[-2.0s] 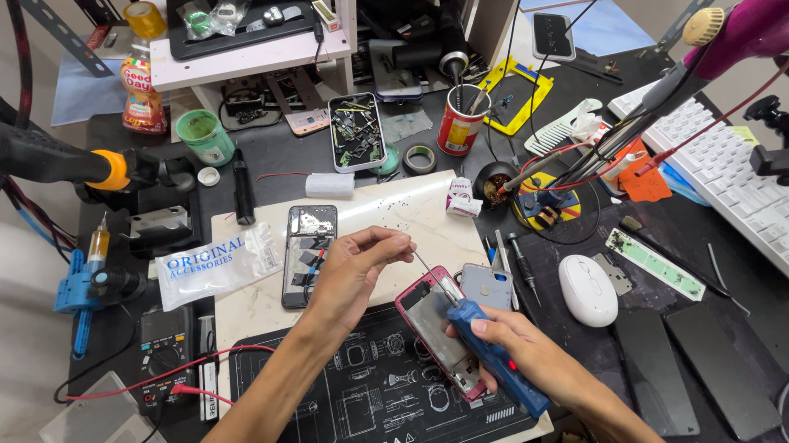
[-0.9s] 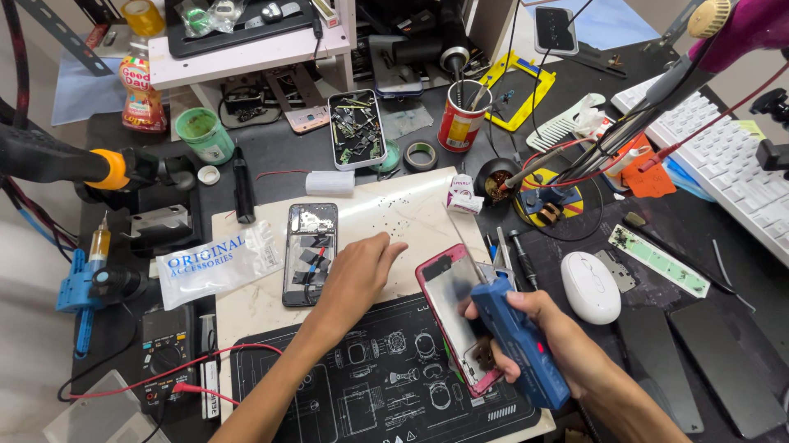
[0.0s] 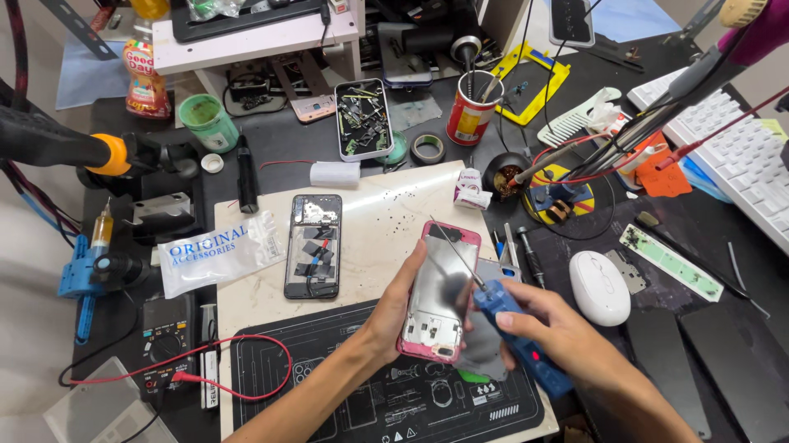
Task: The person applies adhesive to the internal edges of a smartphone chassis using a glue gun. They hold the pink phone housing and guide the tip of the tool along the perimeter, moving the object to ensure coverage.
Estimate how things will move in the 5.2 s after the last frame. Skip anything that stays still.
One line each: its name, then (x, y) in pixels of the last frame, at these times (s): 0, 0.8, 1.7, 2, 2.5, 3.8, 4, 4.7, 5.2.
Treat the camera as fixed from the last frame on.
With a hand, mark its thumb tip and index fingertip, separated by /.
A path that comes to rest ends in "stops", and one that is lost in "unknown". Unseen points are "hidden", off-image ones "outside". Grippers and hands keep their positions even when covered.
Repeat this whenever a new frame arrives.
pink phone chassis: (440, 292) (422, 300) (412, 287) (416, 294) (423, 294) (420, 295) (416, 293) (412, 297) (410, 297)
blue handheld glue tool with metal tip: (521, 336) (522, 324) (521, 323) (522, 325) (504, 350) (516, 342) (528, 337) (503, 314) (484, 309)
left hand: (417, 247)/(468, 280) (412, 268)/(451, 294) (414, 262)/(442, 270) (423, 277)/(424, 248) (451, 313)/(443, 281) (452, 305)/(446, 290) (446, 296)/(438, 280) (436, 295)/(407, 223) (427, 294)/(413, 227)
right hand: (498, 319)/(474, 300) (495, 312)/(486, 296) (497, 315)/(487, 292) (496, 318)/(488, 294) (481, 343)/(456, 322) (496, 322)/(463, 304) (508, 320)/(476, 299) (483, 331)/(492, 282) (465, 322)/(481, 295)

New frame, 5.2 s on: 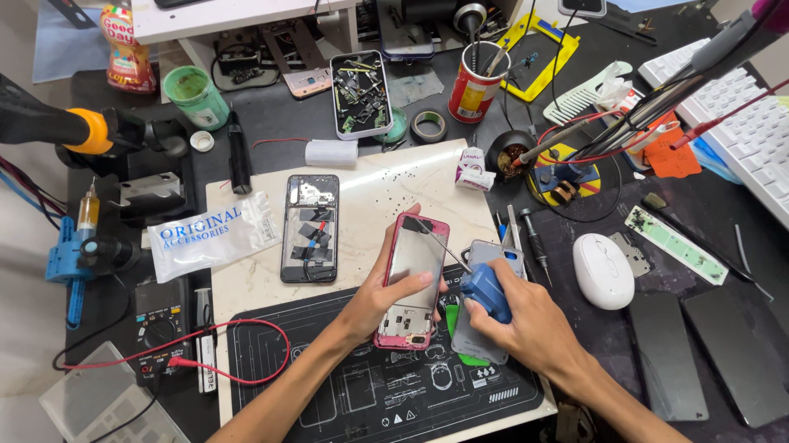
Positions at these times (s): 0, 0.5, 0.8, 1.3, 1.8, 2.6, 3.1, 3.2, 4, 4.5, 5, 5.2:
pink phone chassis: (413, 282) (415, 284) (414, 284) (416, 285) (412, 280) (399, 272) (403, 277) (402, 277) (405, 274) stops
blue handheld glue tool with metal tip: (488, 294) (485, 293) (483, 294) (484, 294) (501, 290) (507, 294) (506, 296) (505, 294) (505, 294) (502, 296) (495, 303) (503, 293)
left hand: (431, 278)/(417, 209) (428, 291)/(420, 209) (429, 292)/(421, 210) (429, 292)/(422, 211) (416, 293)/(413, 204) (384, 232)/(425, 259) (392, 240)/(421, 212) (390, 240)/(421, 219) (392, 238)/(418, 212) (393, 238)/(425, 219) (390, 235)/(427, 231) (394, 238)/(427, 222)
right hand: (469, 307)/(486, 280) (465, 307)/(481, 283) (465, 307)/(481, 285) (465, 309)/(482, 283) (483, 306)/(495, 264) (485, 314)/(489, 269) (486, 314)/(489, 270) (485, 314)/(489, 270) (485, 314)/(492, 264) (482, 317)/(492, 269) (475, 323)/(491, 288) (484, 313)/(494, 265)

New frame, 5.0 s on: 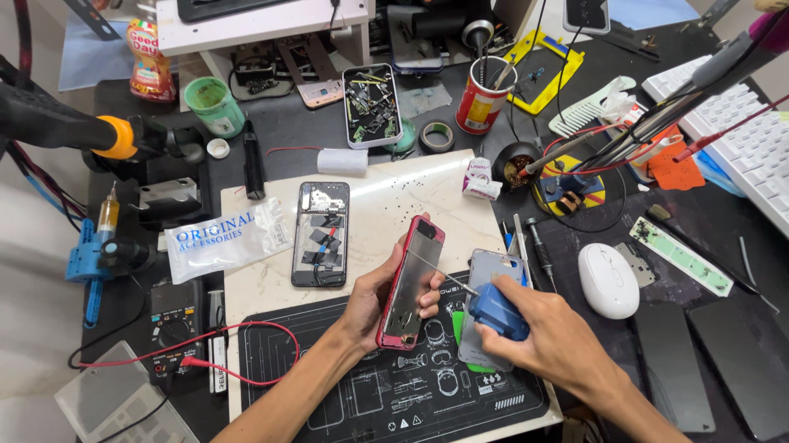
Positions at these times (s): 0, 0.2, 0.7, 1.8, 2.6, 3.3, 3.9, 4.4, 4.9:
left hand: (397, 243)/(433, 240) (401, 246)/(433, 231) (397, 243)/(429, 227) (391, 240)/(432, 251) (394, 241)/(449, 273) (393, 245)/(439, 245) (396, 246)/(434, 233) stops
right hand: (480, 331)/(495, 296) (489, 320)/(499, 274) (484, 333)/(491, 284) (479, 347)/(491, 313) (490, 332)/(490, 287) (493, 332)/(501, 286) stops

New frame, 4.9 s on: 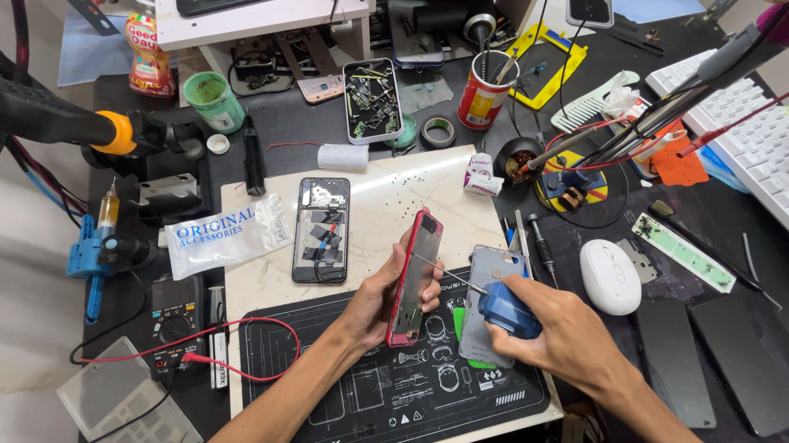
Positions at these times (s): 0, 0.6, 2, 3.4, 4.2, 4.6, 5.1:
pink phone chassis: (414, 278) (417, 281) (468, 312) (468, 315) (478, 319) (483, 311) (486, 307)
blue handheld glue tool with metal tip: (510, 310) (512, 308) (524, 329) (521, 326) (528, 335) (536, 328) (543, 325)
left hand: (395, 242)/(435, 229) (397, 245)/(433, 222) (462, 297)/(466, 242) (433, 211)/(440, 210) (401, 188)/(401, 196) (417, 216)/(402, 231) (426, 226)/(391, 248)
right hand: (494, 333)/(501, 284) (495, 329)/(500, 280) (525, 302)/(474, 299) (506, 302)/(469, 299) (507, 322)/(480, 310) (519, 309)/(485, 300) (528, 305)/(488, 294)

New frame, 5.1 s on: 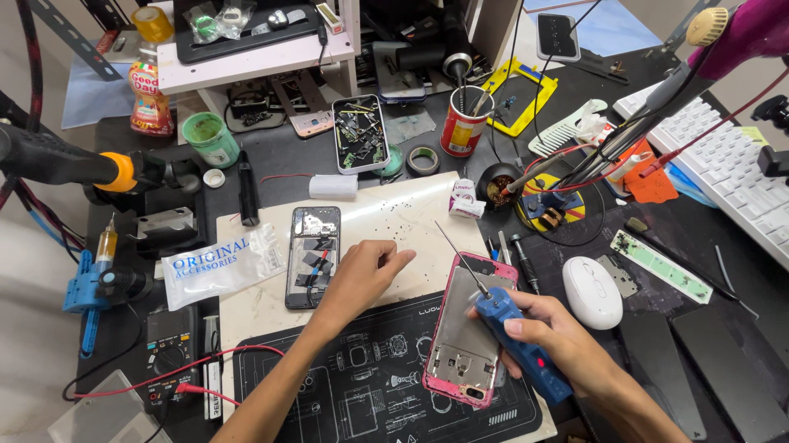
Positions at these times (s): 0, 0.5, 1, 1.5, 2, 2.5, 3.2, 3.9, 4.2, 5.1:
pink phone chassis: (470, 330) (472, 329) (472, 325) (463, 319) (413, 284) (403, 274) stops
blue handheld glue tool with metal tip: (524, 345) (526, 344) (526, 341) (520, 340) (522, 326) (494, 330) stops
left hand: (410, 254)/(378, 276) (403, 250)/(400, 254) (437, 272)/(424, 286) (436, 256)/(490, 286) (398, 235)/(445, 265) (392, 238)/(420, 259) (398, 243)/(426, 263) stops
right hand: (507, 325)/(472, 317) (513, 328)/(476, 318) (520, 325)/(478, 315) (513, 320)/(473, 311) (501, 326)/(487, 302) (474, 350)/(474, 304) (479, 342)/(486, 294) (478, 346)/(487, 302) (479, 344)/(483, 296) (475, 347)/(479, 301)

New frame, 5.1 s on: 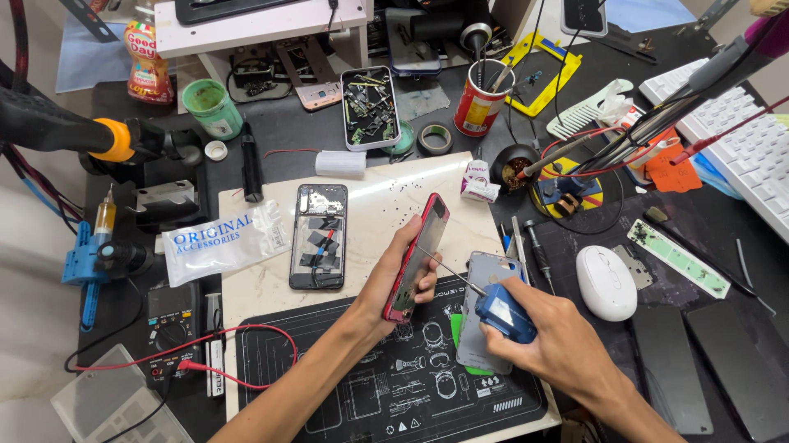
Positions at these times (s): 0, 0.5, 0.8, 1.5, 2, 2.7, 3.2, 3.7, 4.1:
left hand: (415, 220)/(441, 240) (415, 221)/(440, 243) (414, 221)/(439, 245) (423, 234)/(449, 256) (424, 234)/(449, 254) (419, 229)/(440, 250) (419, 223)/(444, 246) (415, 221)/(443, 239) (415, 223)/(439, 244)

